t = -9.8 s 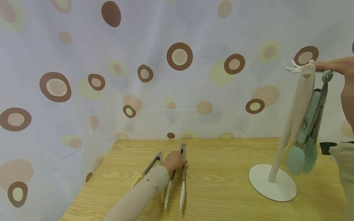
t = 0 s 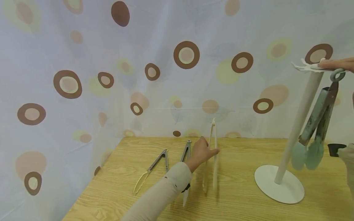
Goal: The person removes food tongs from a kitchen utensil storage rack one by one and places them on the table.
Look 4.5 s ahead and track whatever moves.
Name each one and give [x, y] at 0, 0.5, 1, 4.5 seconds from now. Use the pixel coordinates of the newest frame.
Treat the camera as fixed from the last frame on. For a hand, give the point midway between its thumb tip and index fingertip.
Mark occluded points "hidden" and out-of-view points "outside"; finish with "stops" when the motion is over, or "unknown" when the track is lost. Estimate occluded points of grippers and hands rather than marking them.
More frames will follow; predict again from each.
cream plastic tongs: [211, 156] [208, 161] [205, 164] [209, 175]
left hand: [216, 147] [214, 153] [209, 151] [215, 161]

